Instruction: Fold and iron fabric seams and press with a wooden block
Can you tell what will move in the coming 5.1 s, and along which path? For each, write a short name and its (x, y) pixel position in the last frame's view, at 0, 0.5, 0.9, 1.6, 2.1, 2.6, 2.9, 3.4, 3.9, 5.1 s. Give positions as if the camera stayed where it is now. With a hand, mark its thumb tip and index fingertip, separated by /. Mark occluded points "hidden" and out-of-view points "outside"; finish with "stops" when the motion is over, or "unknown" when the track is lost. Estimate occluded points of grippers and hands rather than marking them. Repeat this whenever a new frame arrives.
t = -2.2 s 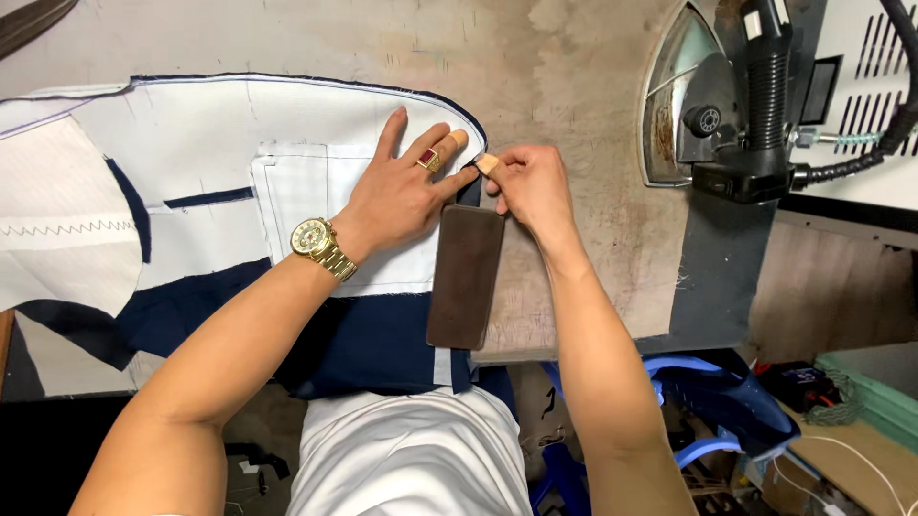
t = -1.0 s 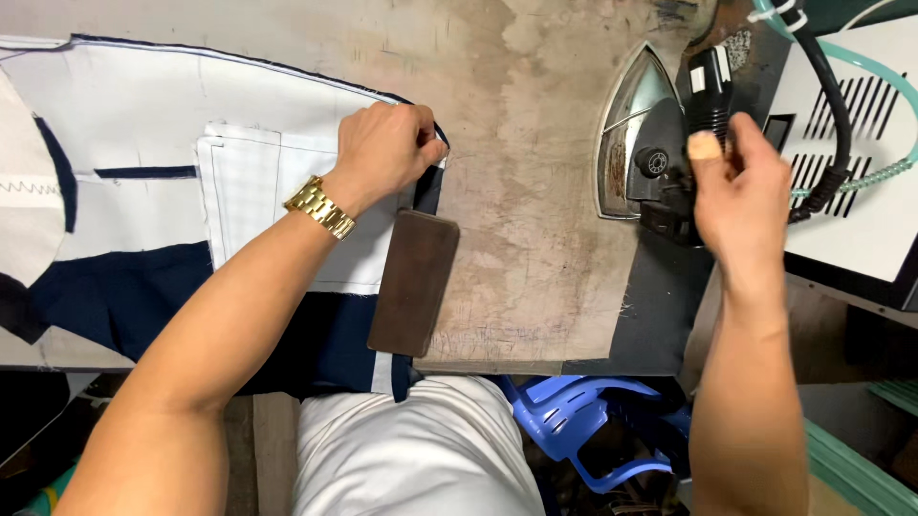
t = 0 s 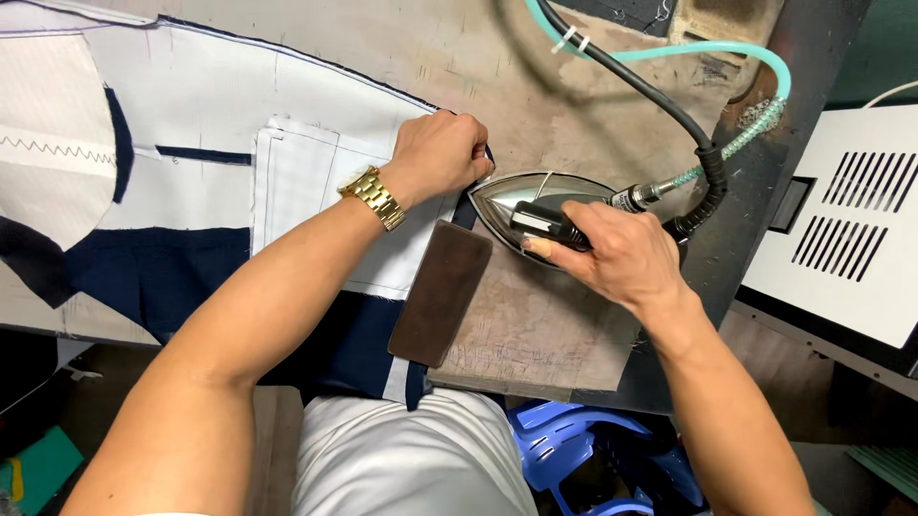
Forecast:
thin metal pick tool: hidden hidden hidden (405, 24) (390, 172) (445, 187) (433, 192) (445, 189) stops
left hand: (484, 166)/(469, 170) (355, 62)/(352, 72) outside (398, 63)/(404, 58) (421, 173)/(429, 167) (458, 179)/(473, 180) (446, 185)/(460, 179) (458, 182)/(471, 185) stops
right hand: (536, 244)/(565, 216) (525, 241)/(559, 212) (526, 240)/(562, 215) (594, 257)/(572, 240) (523, 247)/(542, 208) (526, 253)/(543, 214) (529, 260)/(549, 216) (515, 155)/(514, 149) (494, 170)/(498, 144) (486, 171)/(493, 142)

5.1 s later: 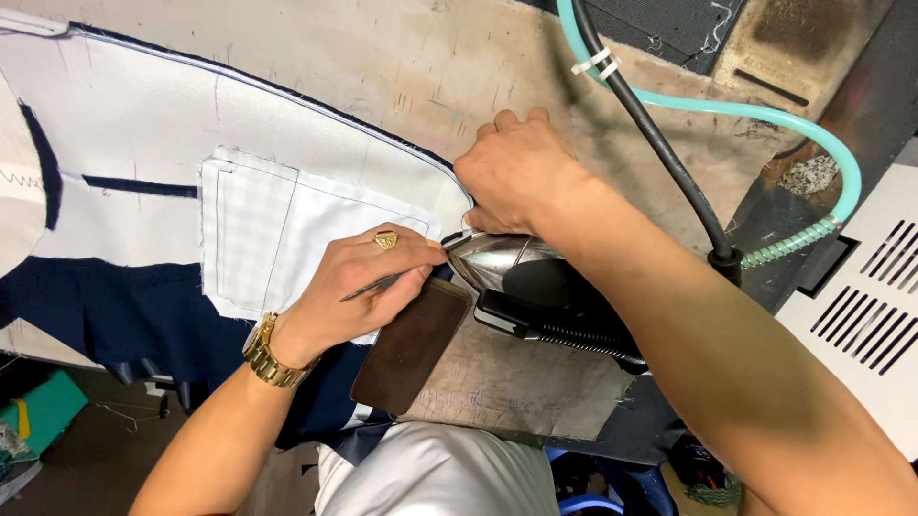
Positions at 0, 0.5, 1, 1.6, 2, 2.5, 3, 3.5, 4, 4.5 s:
steam iron with black handle: (541, 291) (541, 291) (541, 291) (541, 291) (545, 283) (545, 277) (552, 267) (535, 272) stops
thin metal pick tool: (402, 272) (405, 280) (392, 269) (397, 263) (395, 259) (390, 258) (381, 256) (383, 255) (387, 252) (384, 245)
left hand: (426, 260)/(445, 264) (428, 264)/(437, 267) (419, 257)/(434, 259) (412, 255)/(433, 253) (416, 253)/(433, 254) (407, 251)/(424, 256) (402, 247)/(417, 254) (404, 248)/(422, 249) (407, 249)/(431, 249) (407, 238)/(429, 238)
right hand: (473, 216)/(484, 180) (473, 217)/(485, 178) (469, 218)/(486, 176) (513, 272)/(544, 266) (512, 340)/(546, 298) (517, 335)/(550, 299) (529, 325)/(564, 288) (517, 311)/(538, 281) (489, 207)/(491, 174) (475, 210)/(486, 172)

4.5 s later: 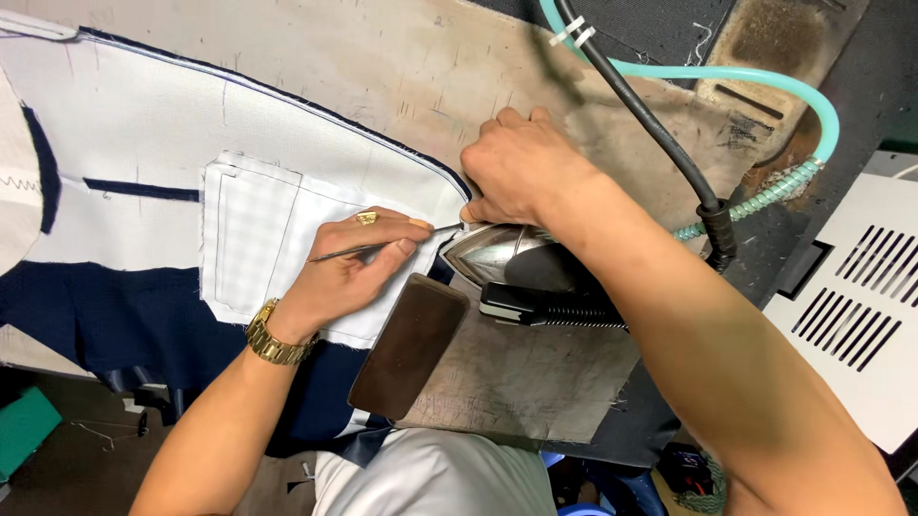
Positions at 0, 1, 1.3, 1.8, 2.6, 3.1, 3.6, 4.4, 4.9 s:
steam iron with black handle: (538, 272) (538, 272) (541, 266) (537, 256) (543, 256) (543, 256) (540, 253) (538, 242) (538, 242)
navy and white jacket panel: (198, 229) (186, 235) (185, 236) (193, 239) (196, 232) (199, 234) (183, 243) (181, 244) (186, 239)
right hand: (472, 213)/(483, 176) (515, 279)/(549, 274) (503, 319)/(559, 303) (505, 312)/(559, 291) (469, 212)/(496, 172) (465, 213)/(497, 168) (515, 262)/(532, 269) (488, 172)/(493, 167) (476, 206)/(491, 166)

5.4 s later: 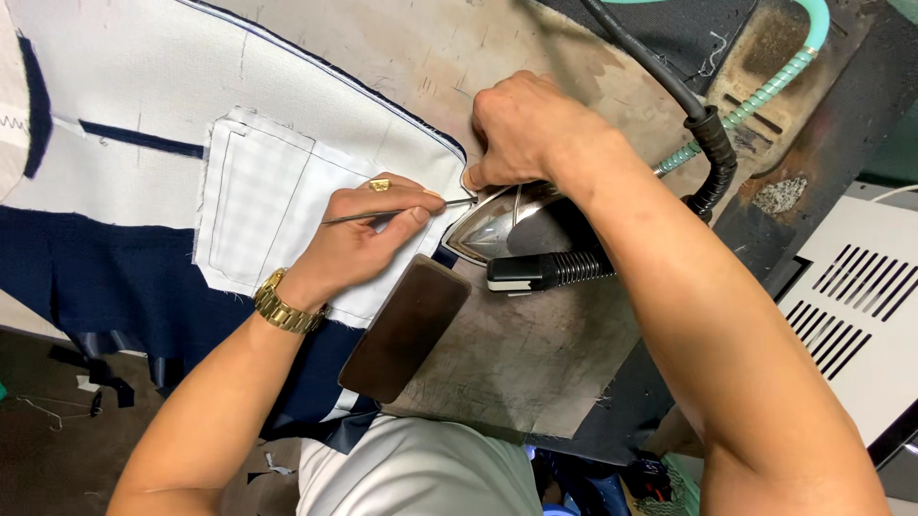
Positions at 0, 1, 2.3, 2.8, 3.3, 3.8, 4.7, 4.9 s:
navy and white jacket panel: (197, 196) (195, 197) (179, 206) (182, 208) (186, 204) (190, 201) (180, 209) (185, 208)
right hand: (469, 190)/(503, 151) (471, 188)/(506, 148) (528, 224)/(571, 256) (519, 215)/(552, 234) (483, 173)/(493, 156) (474, 176)/(490, 156) (531, 195)/(548, 210) (521, 199)/(552, 225)

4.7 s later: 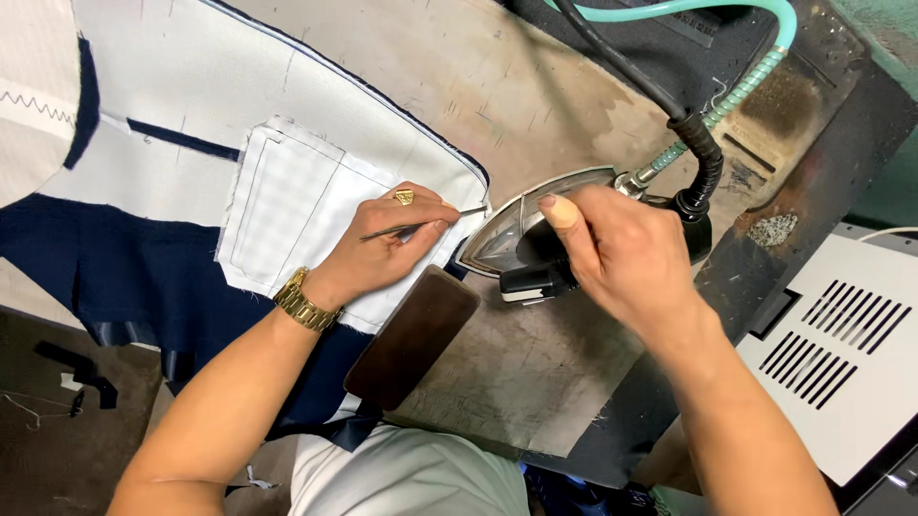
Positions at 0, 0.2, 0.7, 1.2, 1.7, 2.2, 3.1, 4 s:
thin metal pick tool: (423, 224) (420, 224) (422, 223) (420, 221) (412, 216) (419, 220) (422, 219) (408, 203)
left hand: (443, 221)/(461, 223) (444, 221)/(462, 224) (443, 222)/(459, 223) (438, 215)/(452, 213) (441, 212)/(454, 210) (441, 217)/(454, 215) (439, 217)/(453, 215) (429, 195)/(444, 204)
right hand: (551, 207)/(565, 222) (541, 210)/(568, 236) (513, 174)/(525, 179) (489, 191)/(502, 152) (478, 192)/(497, 141) (496, 154)/(525, 164) (502, 154)/(511, 153) (482, 167)/(490, 144)

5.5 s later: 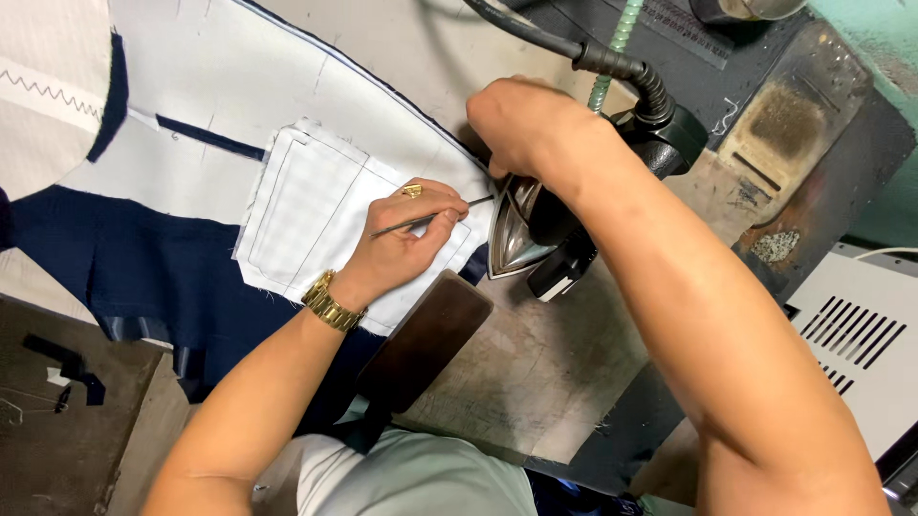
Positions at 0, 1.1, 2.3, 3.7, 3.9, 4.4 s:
steam iron with black handle: (562, 215) (583, 200) (589, 181) (570, 171) (559, 171) (561, 188)
thin metal pick tool: (432, 216) (473, 0) stops
navy and white jacket panel: (244, 198) (248, 196) (271, 199) (265, 201) stops
left hand: (453, 207)/(466, 212) (456, 103)/(437, 142) (474, 187)/(489, 188) (476, 178)/(465, 177) (470, 176)/(468, 173) (426, 193)/(436, 201)
right hand: (505, 173)/(507, 145) (589, 179)/(585, 182) (610, 203)/(590, 178) (597, 205)/(566, 171) (587, 206)/(556, 173) (545, 276)/(608, 246)

